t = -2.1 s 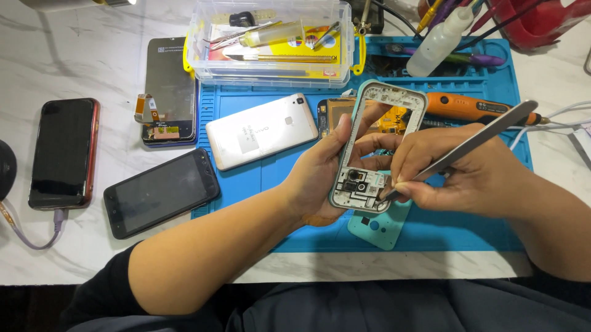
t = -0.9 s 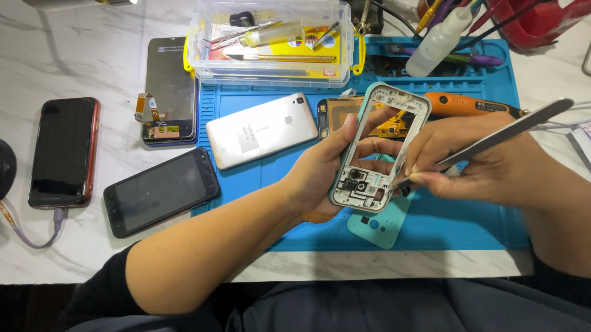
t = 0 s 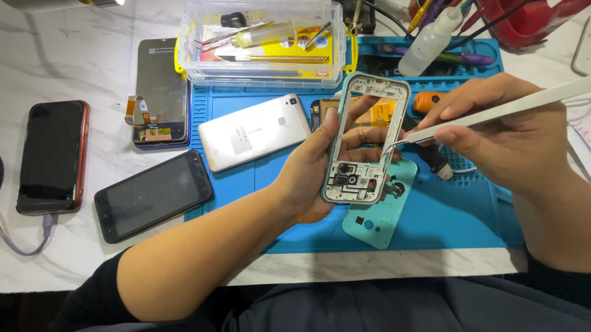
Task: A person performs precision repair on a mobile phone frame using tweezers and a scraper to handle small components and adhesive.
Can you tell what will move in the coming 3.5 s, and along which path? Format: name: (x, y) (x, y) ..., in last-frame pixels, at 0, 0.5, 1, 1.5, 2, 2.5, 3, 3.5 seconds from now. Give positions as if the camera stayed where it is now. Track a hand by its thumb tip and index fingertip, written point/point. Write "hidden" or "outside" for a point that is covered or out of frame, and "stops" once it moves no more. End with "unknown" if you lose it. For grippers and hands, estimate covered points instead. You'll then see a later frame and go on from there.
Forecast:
long metal tweezers: (489, 114) (494, 155) (500, 137) (495, 155) (493, 147) (491, 180) (496, 160) (499, 154)
right hand: (439, 134)/(446, 114) (423, 173)/(437, 143) (428, 165)/(438, 137) (424, 172)/(427, 148) (427, 175)/(428, 151) (424, 186)/(434, 166) (422, 180)/(424, 156) (418, 184)/(418, 162)

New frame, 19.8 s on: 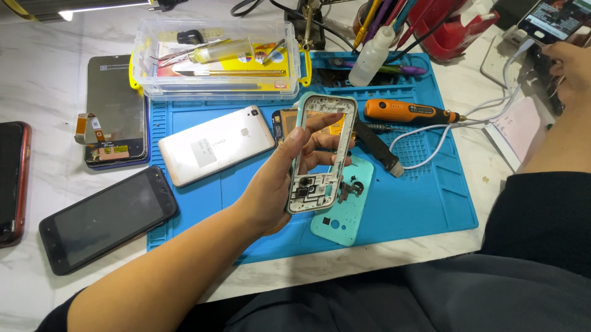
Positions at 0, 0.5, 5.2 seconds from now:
left hand: (301, 129)/(340, 117) (302, 127)/(340, 116) (289, 119)/(314, 122)

